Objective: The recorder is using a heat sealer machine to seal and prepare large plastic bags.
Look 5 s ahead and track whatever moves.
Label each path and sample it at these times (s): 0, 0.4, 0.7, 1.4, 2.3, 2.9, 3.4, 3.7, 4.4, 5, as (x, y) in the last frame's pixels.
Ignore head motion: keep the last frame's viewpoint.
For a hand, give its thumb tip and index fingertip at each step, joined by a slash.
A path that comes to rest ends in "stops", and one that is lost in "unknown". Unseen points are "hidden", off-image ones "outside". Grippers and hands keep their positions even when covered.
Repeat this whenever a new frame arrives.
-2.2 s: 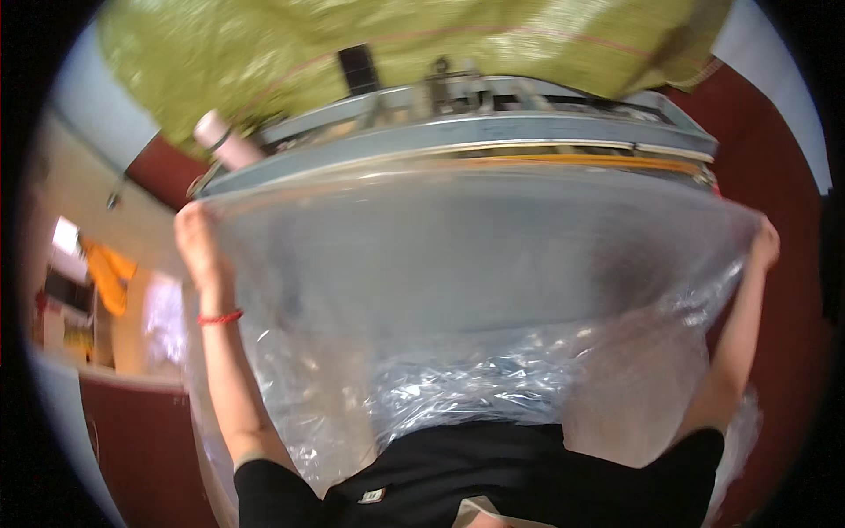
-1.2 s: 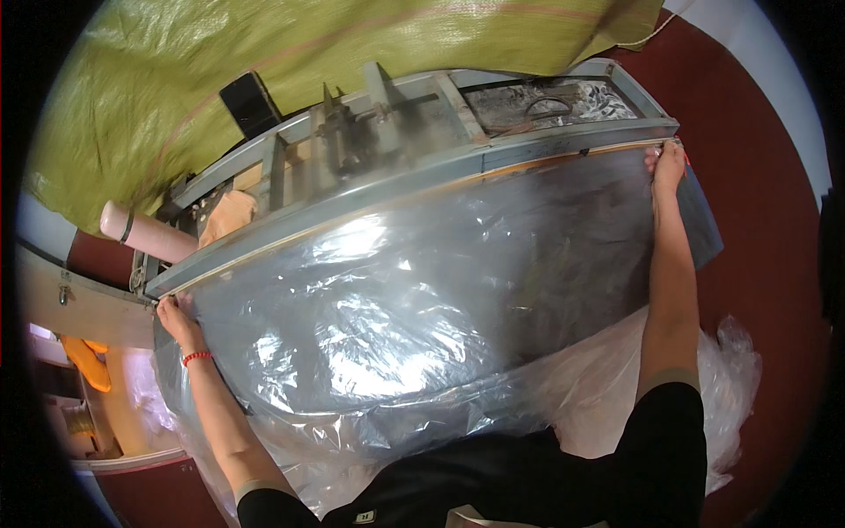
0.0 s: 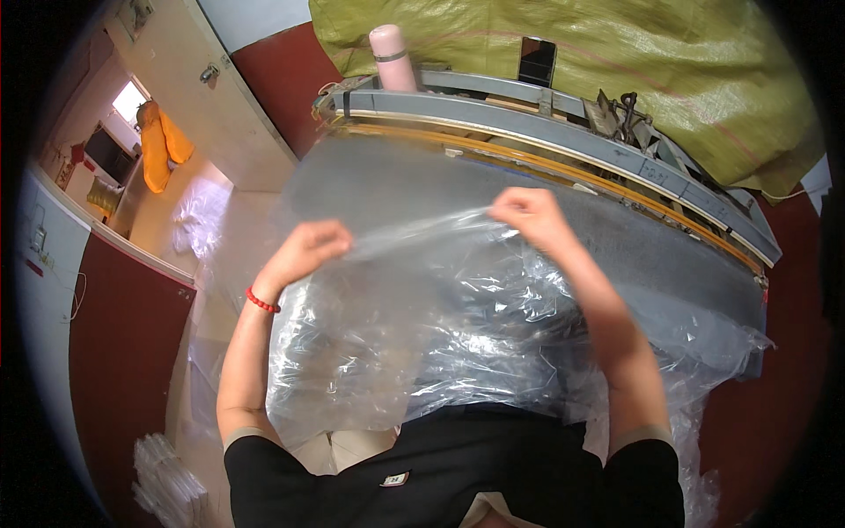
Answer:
large clear plastic bag: (442, 323) (513, 365) (482, 322) (619, 347) (601, 377) (528, 319) (510, 323) (519, 325) (591, 294) (579, 289)
left hand: (347, 245)/(348, 247) (303, 295)/(310, 288) (247, 145)/(242, 136) (378, 138)/(373, 136) (686, 372)/(702, 348) (364, 206)/(384, 168) (414, 220)/(418, 201) (414, 185)/(413, 176) (351, 133)/(352, 142) (346, 134)/(351, 141)
right hand: (492, 213)/(496, 215) (766, 345)/(765, 343) (772, 371)/(768, 371) (758, 326)/(759, 334) (755, 326)/(757, 335) (760, 330)/(762, 335) (762, 334)/(763, 338) (786, 362)/(782, 357) (749, 263)/(747, 268) (759, 269)/(752, 276)

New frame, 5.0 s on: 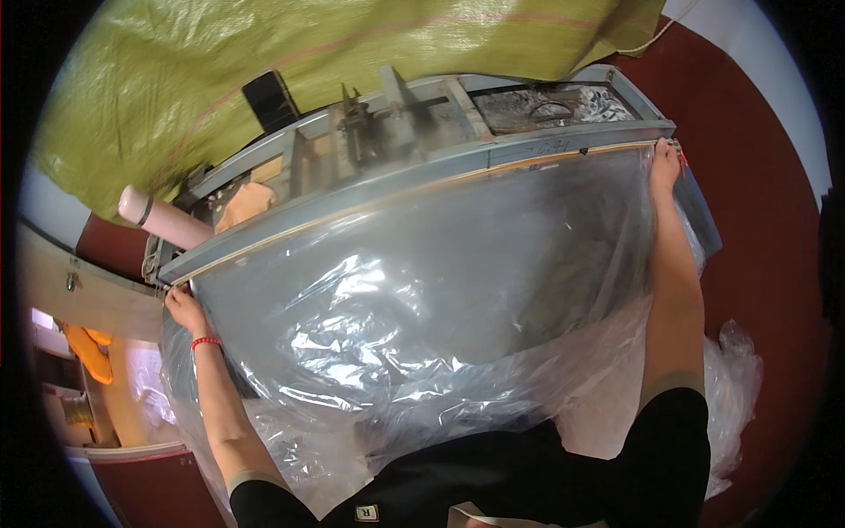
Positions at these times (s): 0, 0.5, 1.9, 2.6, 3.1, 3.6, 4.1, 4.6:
large clear plastic bag: (436, 317) (400, 361) (409, 389) (402, 381) (405, 396) (403, 392) (407, 396) (405, 400)
left hand: (174, 286)/(182, 286) (204, 306)/(208, 311) (351, 460)/(359, 446) (282, 426)/(258, 404) (225, 371)/(215, 363) (260, 385)/(230, 354) (236, 338)/(223, 344) (241, 348)/(209, 310)
right hand: (660, 139)/(655, 149) (727, 215)/(728, 212) (601, 187)/(602, 189) (670, 208)/(671, 212) (669, 206)/(672, 211) (671, 204)/(673, 210) (700, 212)/(695, 213) (720, 219)/(716, 215)

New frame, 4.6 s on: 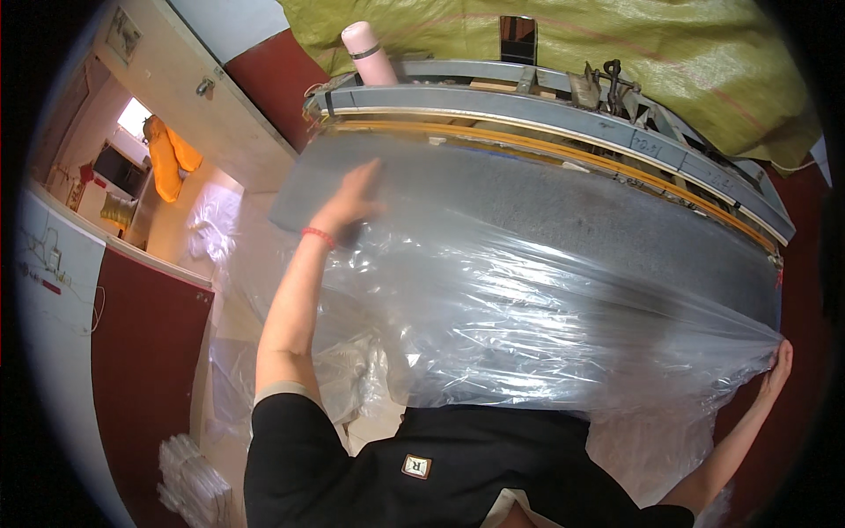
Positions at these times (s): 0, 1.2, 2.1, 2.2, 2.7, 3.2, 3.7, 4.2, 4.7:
large clear plastic bag: (508, 330) (587, 283) (584, 296) (576, 311) (550, 342) (500, 335) (517, 310) (489, 286) (506, 317)
left hand: (383, 209)/(376, 162) (384, 125)/(380, 135) (389, 144)/(386, 160) (428, 154)/(426, 168) (520, 206)/(511, 209) (509, 228)/(508, 221) (436, 363)/(443, 360) (264, 176)/(263, 150) (370, 251)/(366, 229)
right hand: (785, 343)/(783, 339) (759, 236)/(758, 244) (773, 291)/(773, 289) (782, 335)/(782, 332) (618, 264)/(626, 227) (528, 229)/(515, 231) (721, 234)/(719, 227) (778, 311)/(773, 318) (778, 318)/(775, 321)

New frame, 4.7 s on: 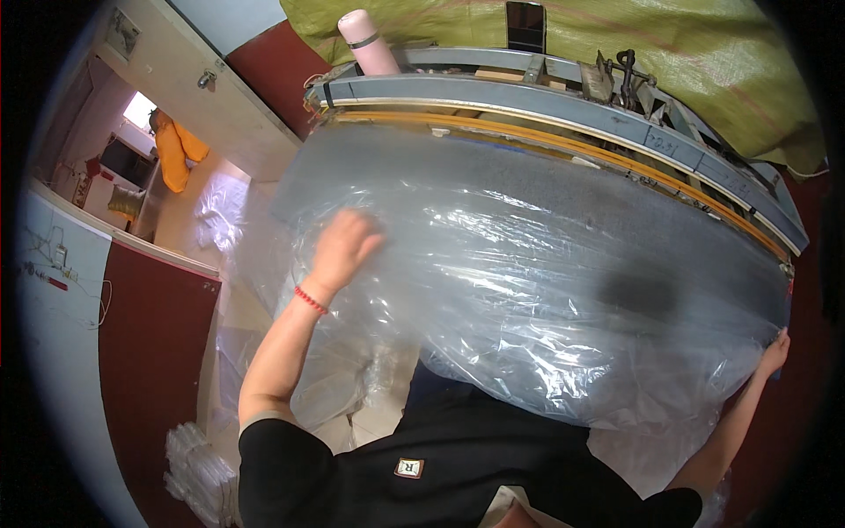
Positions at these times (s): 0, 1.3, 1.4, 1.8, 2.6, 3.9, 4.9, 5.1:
large clear plastic bag: (508, 317) (565, 320) (569, 315) (598, 280) (550, 288) (570, 351) (561, 336) (568, 323)
left hand: (370, 247)/(366, 224) (380, 165)/(382, 167) (368, 154)/(373, 156) (375, 112)/(377, 121) (375, 123)/(374, 123) (425, 312)/(432, 302) (428, 216)/(423, 215) (448, 189)/(441, 186)
right hand: (784, 329)/(782, 331) (806, 332)/(798, 328) (805, 322)/(796, 321) (779, 249)/(775, 255) (768, 199)/(772, 198) (766, 327)/(766, 327) stops

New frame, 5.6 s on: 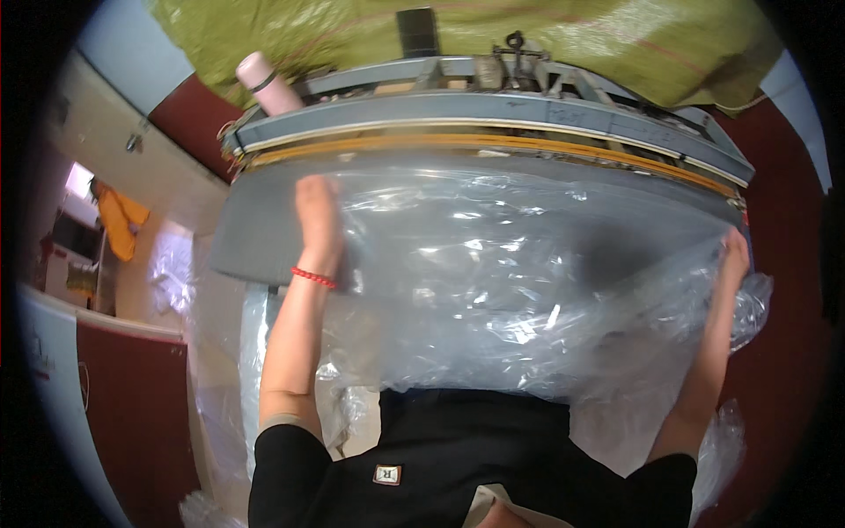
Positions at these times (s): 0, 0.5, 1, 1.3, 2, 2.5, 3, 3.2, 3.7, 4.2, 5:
large clear plastic bag: (515, 297) (512, 273) (508, 277) (516, 304) (486, 346) (440, 332) (431, 275) (420, 281) (383, 304) (339, 315) (248, 388)
left hand: (320, 178)/(328, 183) (313, 146)/(313, 152) (296, 157)/(316, 166) (346, 174)/(354, 181) (437, 285)/(427, 272) (210, 296)/(210, 287) (254, 206)/(234, 200) (242, 206)/(227, 206) (223, 306)/(226, 306) (194, 369)/(194, 367) (226, 371)/(213, 364)
right hand: (732, 231)/(728, 229) (691, 175)/(693, 182) (698, 182)/(696, 189) (718, 294)/(713, 306) (467, 198)/(458, 189) (731, 212)/(728, 209) (745, 256)/(747, 260) (744, 251)/(747, 257) (769, 227)/(769, 235) (693, 146)/(693, 148) (337, 402)/(337, 392)

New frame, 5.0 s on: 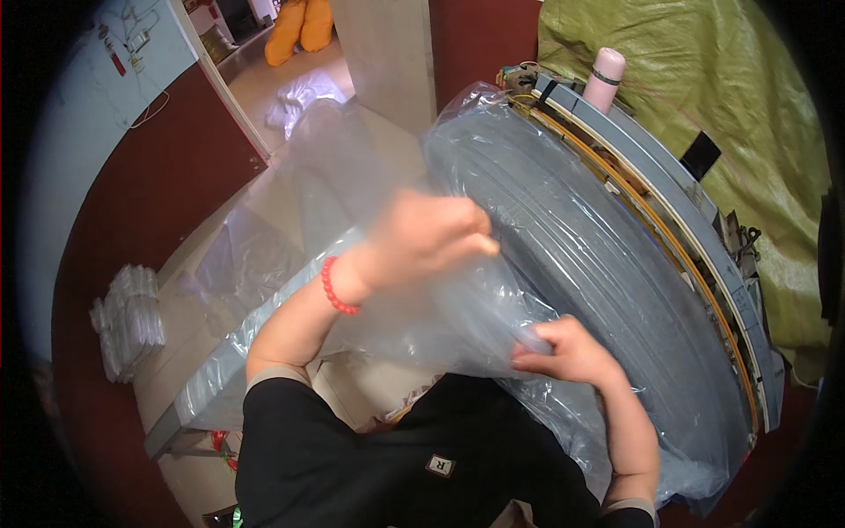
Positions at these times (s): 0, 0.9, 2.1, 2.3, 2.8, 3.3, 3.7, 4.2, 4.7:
large clear plastic bag: (462, 284) (550, 261) (561, 324) (557, 314) (551, 301) (555, 260) (496, 247) (638, 388) (657, 417)
left hand: (488, 257)/(484, 240) (225, 70)/(240, 57) (580, 228)/(586, 220) (567, 181)/(579, 178) (597, 164)/(600, 166) (278, 89)/(293, 71) (272, 316)/(275, 291) (660, 325)/(687, 275) (712, 356)/(709, 355)
right hand: (523, 360)/(525, 351) (727, 219)/(731, 220) (618, 241)/(618, 243) (612, 267)/(617, 276) (594, 258)/(591, 242) (738, 218)/(744, 197) (695, 305)/(683, 286) (705, 371)/(711, 352) (724, 391)/(726, 378)

